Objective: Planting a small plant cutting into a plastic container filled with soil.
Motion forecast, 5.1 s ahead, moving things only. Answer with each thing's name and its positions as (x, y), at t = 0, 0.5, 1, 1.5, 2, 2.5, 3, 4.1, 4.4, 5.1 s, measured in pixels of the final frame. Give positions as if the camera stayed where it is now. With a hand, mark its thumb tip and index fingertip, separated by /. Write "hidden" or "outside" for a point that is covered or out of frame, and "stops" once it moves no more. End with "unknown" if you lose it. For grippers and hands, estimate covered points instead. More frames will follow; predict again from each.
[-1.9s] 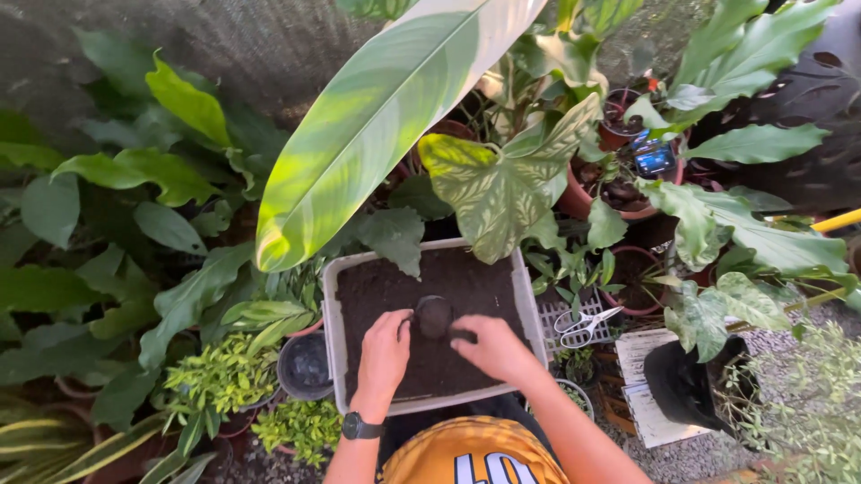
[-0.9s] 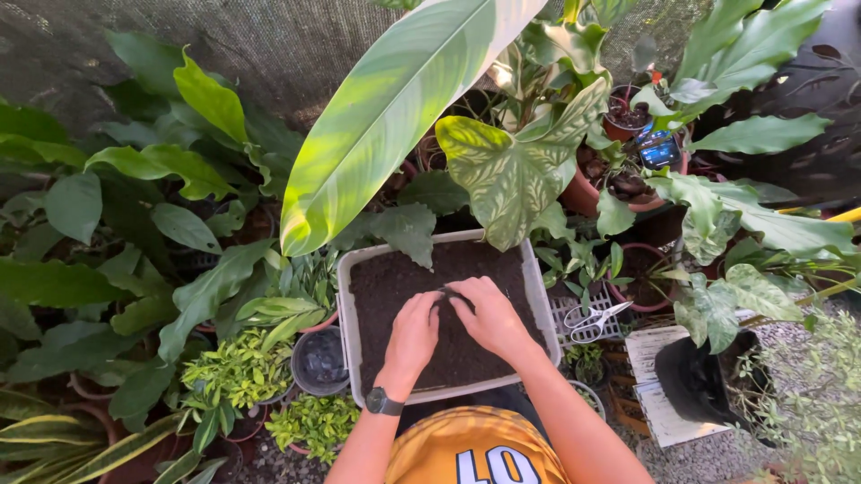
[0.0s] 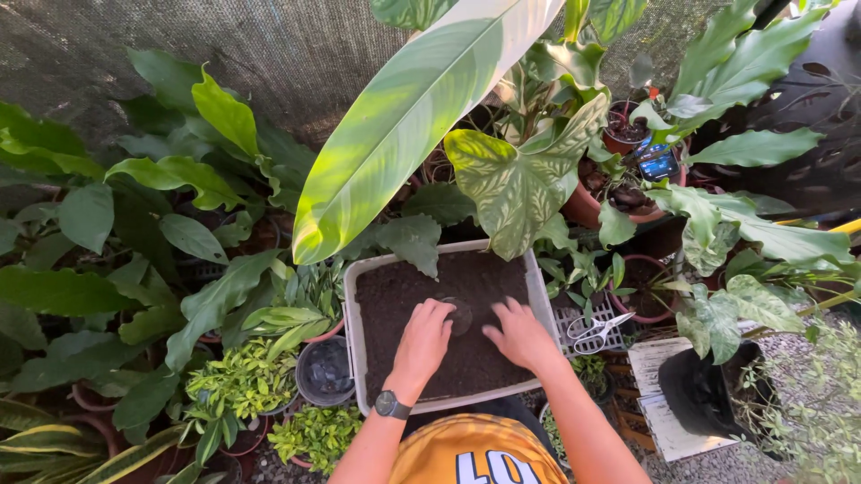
left hand: (449, 325)/(452, 309) (437, 310)/(434, 302) (439, 318)/(435, 304) (441, 324)/(440, 305) (423, 314)/(422, 305) (442, 320)/(441, 307) (439, 313)/(441, 307) (428, 312)/(421, 314) (439, 320)/(429, 329) (426, 315)/(419, 321)
right hand: (486, 328)/(494, 303) (448, 385)/(456, 341) (480, 389)/(471, 373) (473, 325)/(468, 311) (460, 328)/(448, 307) (464, 322)/(454, 313) (459, 314)/(458, 303) (476, 304)/(489, 303) (470, 316)/(482, 316) (476, 310)/(486, 314)

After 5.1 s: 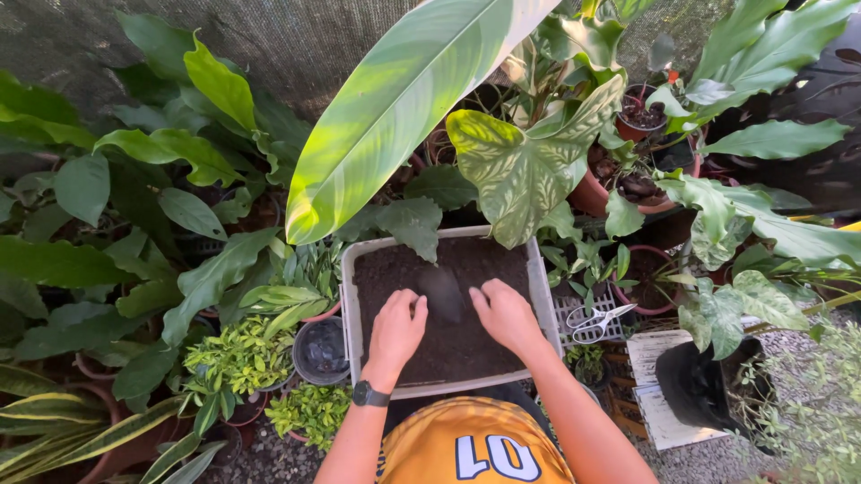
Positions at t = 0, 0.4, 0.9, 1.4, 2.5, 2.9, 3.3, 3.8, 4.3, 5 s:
left hand: (423, 299)/(415, 305) (415, 297)/(412, 281) (425, 309)/(429, 287) (431, 311)/(431, 287) (437, 309)/(427, 321) (425, 309)/(417, 319) (431, 312)/(427, 317) (437, 301)/(431, 301) (437, 301)/(428, 307) (400, 287)/(394, 293)
right hand: (473, 296)/(483, 300) (434, 306)/(450, 262) (452, 324)/(475, 265) (446, 318)/(463, 274) (433, 370)/(449, 329) (458, 359)/(457, 348) (472, 301)/(471, 285) (470, 296)/(481, 301) (464, 295)/(476, 299) (430, 368)/(428, 359)

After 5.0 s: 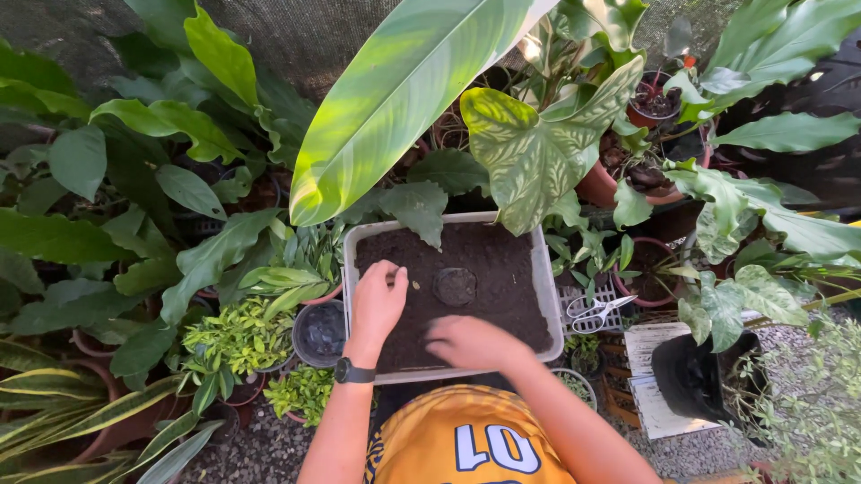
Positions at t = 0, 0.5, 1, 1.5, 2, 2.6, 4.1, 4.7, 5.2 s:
left hand: (403, 269)/(397, 275) (420, 281)/(415, 282) (457, 312)/(446, 261) (463, 302)/(444, 264) (429, 308)/(428, 259) (447, 293)/(446, 280) (309, 318)/(306, 315) (295, 291)/(297, 286) (292, 280)/(290, 275)
right hand: (431, 351)/(429, 343) (441, 371)/(428, 359) (511, 337)/(499, 327) (467, 300)/(456, 274) (458, 295)/(450, 282) (463, 299)/(463, 271) (470, 274)/(473, 266) (483, 280)/(487, 269) unknown

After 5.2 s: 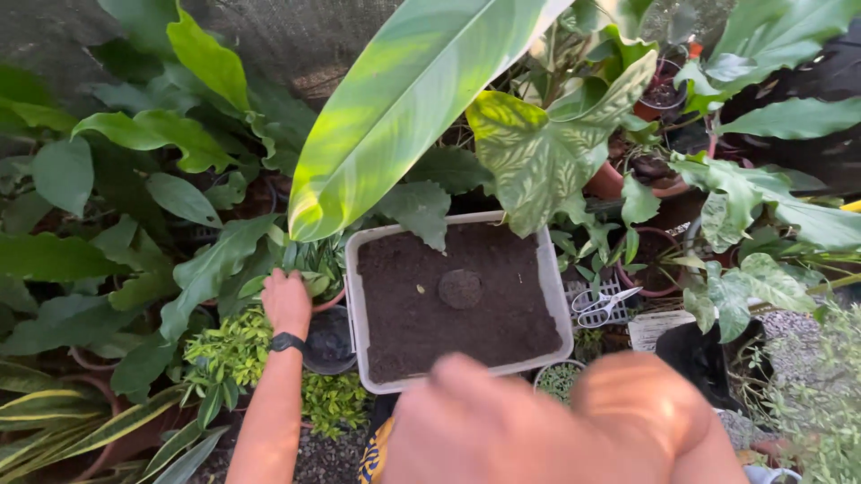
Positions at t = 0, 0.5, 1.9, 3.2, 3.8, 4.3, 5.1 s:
plant cutting with variegated leaves: (299, 284) (293, 284) (504, 277) (454, 283) (456, 286) (463, 284) (473, 281)
left hand: (299, 283)/(297, 278) (287, 286)/(278, 283) (494, 322)/(492, 312) (452, 307)/(443, 280) (455, 304)/(448, 282) (460, 304)/(459, 285) (460, 299)/(463, 285)

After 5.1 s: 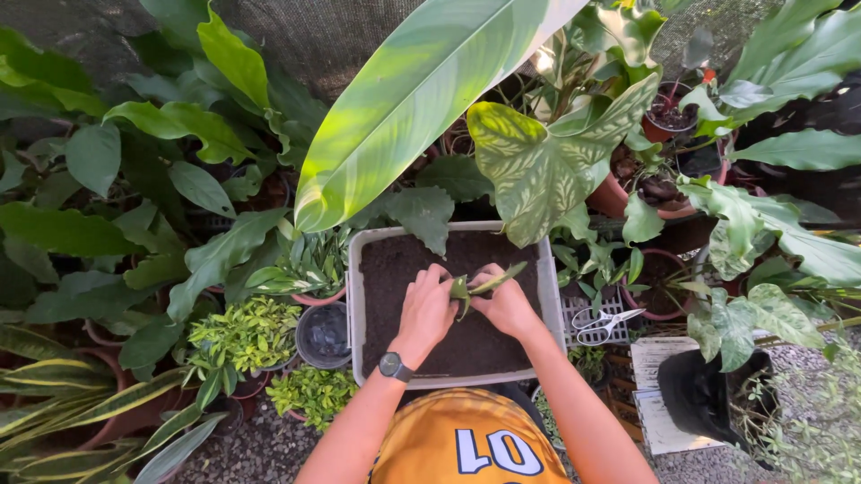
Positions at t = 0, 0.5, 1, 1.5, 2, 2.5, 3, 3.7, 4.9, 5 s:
plant cutting with variegated leaves: (468, 288) (460, 282) (460, 280) (464, 275) (456, 272) (458, 281) stops
left hand: (455, 305)/(458, 291) (447, 301)/(446, 290) (440, 310)/(442, 284) (437, 310)/(438, 286) (441, 305)/(439, 288) (441, 298)/(442, 292) (446, 300)/(451, 291) (456, 308)/(455, 286) (454, 316)/(446, 289) (455, 316)/(442, 287)
right hand: (470, 304)/(471, 291) (470, 298)/(468, 282) (447, 315)/(469, 267) (447, 313)/(472, 272) (465, 317)/(481, 273) (473, 300)/(474, 288) (471, 303)/(470, 287) (469, 304)/(467, 285) (498, 344)/(508, 305) (490, 357)/(499, 316)

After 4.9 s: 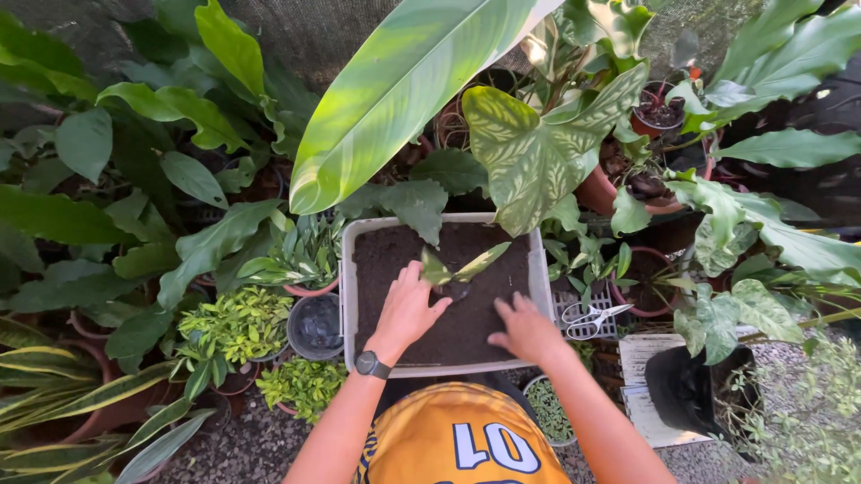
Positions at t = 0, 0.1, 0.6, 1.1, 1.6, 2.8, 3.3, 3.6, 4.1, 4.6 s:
plant cutting with variegated leaves: (453, 273) (455, 272) (452, 272) (464, 270) (454, 297) (454, 286) (467, 275) (468, 263) (459, 256) (449, 262)
left hand: (447, 304)/(440, 278) (448, 304)/(436, 276) (450, 298)/(436, 271) (454, 291)/(457, 268) (442, 301)/(458, 289) (449, 298)/(443, 278) (460, 291)/(462, 264) (459, 279)/(458, 266) (449, 277)/(452, 253) (429, 302)/(434, 289)
right hand: (490, 335)/(500, 297) (482, 348)/(491, 308) (459, 330)/(467, 298) (447, 355)/(456, 319) (479, 297)/(477, 280) (467, 284)/(447, 265) (466, 349)/(470, 324) (473, 349)/(470, 334) (473, 296)/(473, 280) (476, 300)/(468, 283)

